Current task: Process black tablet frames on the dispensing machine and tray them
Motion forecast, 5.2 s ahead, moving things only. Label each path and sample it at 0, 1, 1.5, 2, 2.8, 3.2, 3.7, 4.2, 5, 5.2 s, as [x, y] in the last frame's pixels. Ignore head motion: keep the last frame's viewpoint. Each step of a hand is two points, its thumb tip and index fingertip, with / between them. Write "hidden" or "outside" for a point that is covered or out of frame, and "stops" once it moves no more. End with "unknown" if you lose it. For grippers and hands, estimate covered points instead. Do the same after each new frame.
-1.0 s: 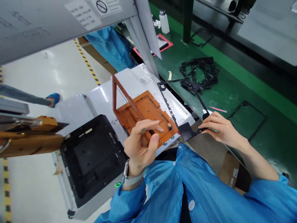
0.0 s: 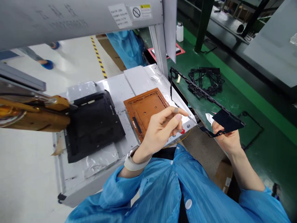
black tablet frame: [204, 104] [192, 100] [197, 98] [189, 98] [193, 96] [189, 94] [189, 94] [191, 92] [186, 91] [188, 91]
left hand: [185, 115]/[186, 121] [192, 142]/[191, 150] [192, 140]/[189, 147] [193, 138]/[189, 140] [190, 70]/[182, 84] [189, 69]/[180, 83] [182, 75]/[177, 90] [188, 69]/[182, 86] [189, 76]/[182, 90] [187, 72]/[179, 89]
right hand: [217, 137]/[215, 132] [193, 137]/[193, 130] [192, 139]/[193, 132] [196, 138]/[195, 131] [210, 146]/[207, 140] [207, 146]/[204, 141] stops

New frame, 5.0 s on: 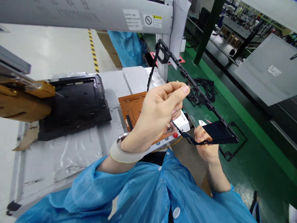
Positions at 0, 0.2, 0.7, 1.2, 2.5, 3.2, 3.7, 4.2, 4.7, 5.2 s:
black tablet frame: [191, 96] [193, 96] [191, 96] [190, 97] [218, 110] [247, 112] [250, 108] [229, 88] stops
black fixture lid: [75, 107] [75, 107] [75, 107] [75, 107] [75, 107] [75, 107] [75, 107] [75, 107] [75, 107] [42, 152]
left hand: [193, 85]/[186, 96] [192, 81]/[184, 94] [194, 81]/[185, 93] [195, 81]/[185, 95] [179, 152]/[172, 162] [168, 139]/[172, 149] [166, 140]/[171, 150] [171, 145]/[172, 153] [155, 167]/[159, 164] [119, 130]/[126, 123]
right hand: [201, 147]/[198, 143] [200, 147]/[197, 143] [200, 148]/[197, 144] [197, 148]/[196, 144] [221, 135]/[224, 133] [246, 114]/[247, 118] [243, 114]/[242, 112] [210, 129]/[207, 124] [174, 153]/[168, 148] [135, 166]/[119, 166]

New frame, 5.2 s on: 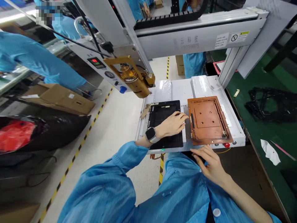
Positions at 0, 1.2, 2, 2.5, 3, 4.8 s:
black tablet frame: [165, 123] [166, 124] [246, 118] [257, 118] [263, 121] [266, 132]
black fixture lid: [165, 124] [155, 117] [163, 122] [181, 139] stops
left hand: [186, 124]/[190, 120] [170, 107]/[172, 100] [184, 112]/[182, 112] [240, 118]/[232, 109] [271, 110]/[242, 99] [246, 109]/[235, 97]
right hand: [196, 155]/[189, 150] [165, 143]/[167, 144] [248, 159]/[247, 152] [273, 168]/[256, 158] [276, 177]/[257, 167] [274, 182]/[259, 173]

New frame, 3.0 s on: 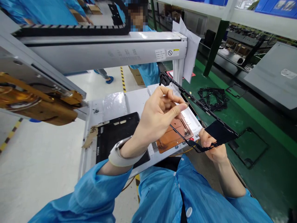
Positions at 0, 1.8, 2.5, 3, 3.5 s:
black tablet frame: [197, 113] [199, 120] [195, 134] [195, 136] [192, 141]
left hand: [189, 105]/[171, 101] [176, 108]/[158, 101] [180, 114]/[183, 111] [183, 115]/[186, 115] [181, 117]/[183, 120]
right hand: [211, 152]/[205, 149] [214, 155]/[210, 152] [224, 165]/[215, 162] [225, 163]/[217, 161] [228, 158]/[221, 157]

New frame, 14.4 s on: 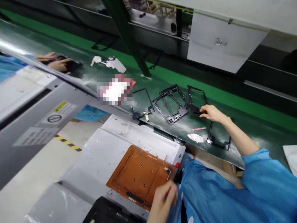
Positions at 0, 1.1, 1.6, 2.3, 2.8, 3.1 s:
bunch of black tablet frames: [197, 100] [207, 106] [212, 126] [206, 99] [204, 124] [227, 122]
left hand: [176, 170]/[176, 185] [214, 118]/[213, 113] [182, 118]/[178, 116] [189, 124]/[187, 121] [198, 126]/[209, 119] [224, 120]/[220, 98]
right hand: [199, 116]/[200, 114] [217, 110]/[214, 115] [226, 120]/[222, 127] [210, 117]/[208, 116] [210, 114]/[209, 120] [239, 119]/[229, 123]

